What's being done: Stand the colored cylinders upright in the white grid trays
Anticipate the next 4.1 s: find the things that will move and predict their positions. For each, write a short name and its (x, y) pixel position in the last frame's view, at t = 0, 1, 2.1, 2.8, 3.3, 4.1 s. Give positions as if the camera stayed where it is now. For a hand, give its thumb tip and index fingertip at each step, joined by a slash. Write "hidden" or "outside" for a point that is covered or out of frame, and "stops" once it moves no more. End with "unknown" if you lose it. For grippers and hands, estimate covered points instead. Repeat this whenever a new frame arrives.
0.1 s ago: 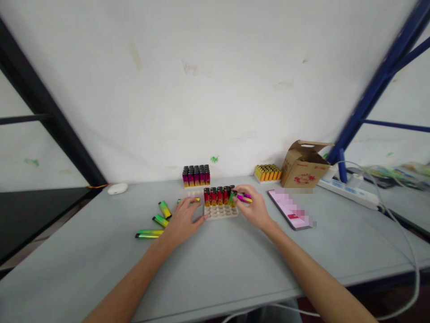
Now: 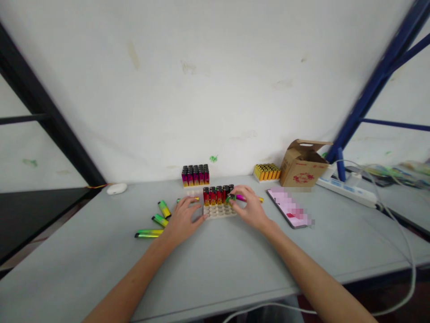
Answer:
green-yellow lighter: (196, 199) (196, 199) (219, 216) (248, 191) (243, 194) (241, 197)
left hand: (205, 215)/(203, 207) (182, 205)/(182, 203) (213, 215)/(216, 205) (203, 214)/(206, 212) (203, 218)/(209, 213) (206, 220)/(209, 216)
right hand: (233, 201)/(231, 195) (232, 203)/(228, 184) (208, 224)/(208, 225) (239, 194)/(236, 188) (245, 183)/(239, 195) (241, 187)/(242, 202)

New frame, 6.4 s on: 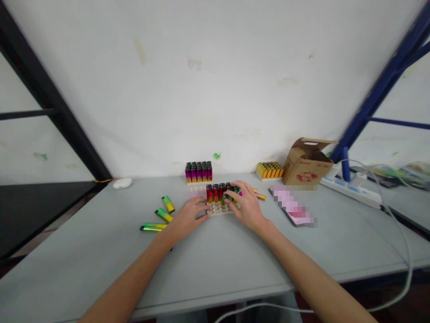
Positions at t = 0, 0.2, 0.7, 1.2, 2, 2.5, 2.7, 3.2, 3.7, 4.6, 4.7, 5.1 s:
green-yellow lighter: (168, 204) (168, 204) (168, 204) (168, 201) (225, 204) (255, 190) (254, 189) (253, 191) (247, 194) (243, 197) (243, 196) (230, 201)
left hand: (210, 214)/(212, 211) (209, 214)/(212, 211) (198, 203)/(198, 199) (171, 202)/(163, 203) (225, 213)/(223, 221) (203, 201)/(204, 203) (203, 206)/(202, 202) (205, 207)/(205, 205) stops
right hand: (228, 200)/(224, 194) (229, 196)/(223, 189) (229, 197)/(226, 184) (236, 194)/(238, 180) (225, 201)/(218, 201) (253, 175)/(249, 190) (255, 176)/(252, 193) (250, 183)/(253, 197) (244, 186)/(247, 197) (241, 187)/(236, 192) (240, 186)/(233, 194) (228, 202)/(222, 197)

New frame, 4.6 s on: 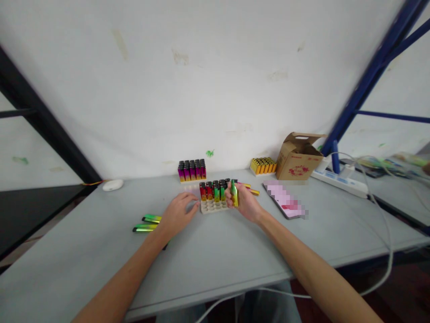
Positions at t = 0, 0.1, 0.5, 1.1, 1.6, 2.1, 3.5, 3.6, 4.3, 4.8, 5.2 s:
green-yellow lighter: (234, 194) (234, 193) (222, 199) (211, 195) stops
green-yellow lighter: (168, 239) (168, 239) (168, 239) (168, 239) (168, 239) (168, 239) (178, 214) (183, 210) (200, 202) (205, 201) (232, 184)
left hand: (198, 203)/(199, 203) (198, 203)/(199, 203) (199, 204)/(200, 205) (200, 204)/(200, 204) (190, 200)/(191, 201) (189, 202)/(190, 204) (191, 191)/(187, 198) (189, 189)/(185, 194) (183, 179)/(189, 185) (184, 184)/(194, 186) (221, 201)/(221, 201)
right hand: (233, 184)/(229, 189) (232, 183)/(226, 191) (221, 199)/(215, 195) (216, 197)/(210, 190) (223, 191)/(220, 177) (246, 180)/(245, 186) (242, 183)/(238, 180) (241, 183)/(236, 181) (208, 205)/(208, 202) (207, 206)/(207, 205) (236, 177)/(233, 178)

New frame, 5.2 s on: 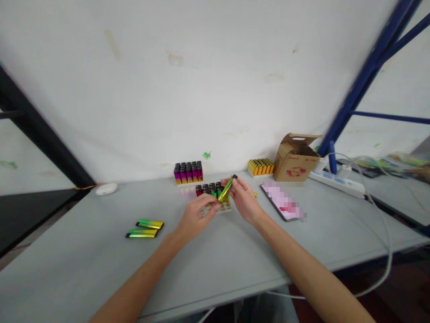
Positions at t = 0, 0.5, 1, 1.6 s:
green-yellow lighter: (227, 188) (238, 188) (244, 185) (240, 189)
left hand: (217, 205)/(218, 205) (202, 195)/(202, 199) (199, 204)/(196, 193) (203, 214)/(199, 197)
right hand: (233, 180)/(230, 181) (235, 180)/(227, 177) (244, 175)/(246, 192) (241, 179)/(244, 195)

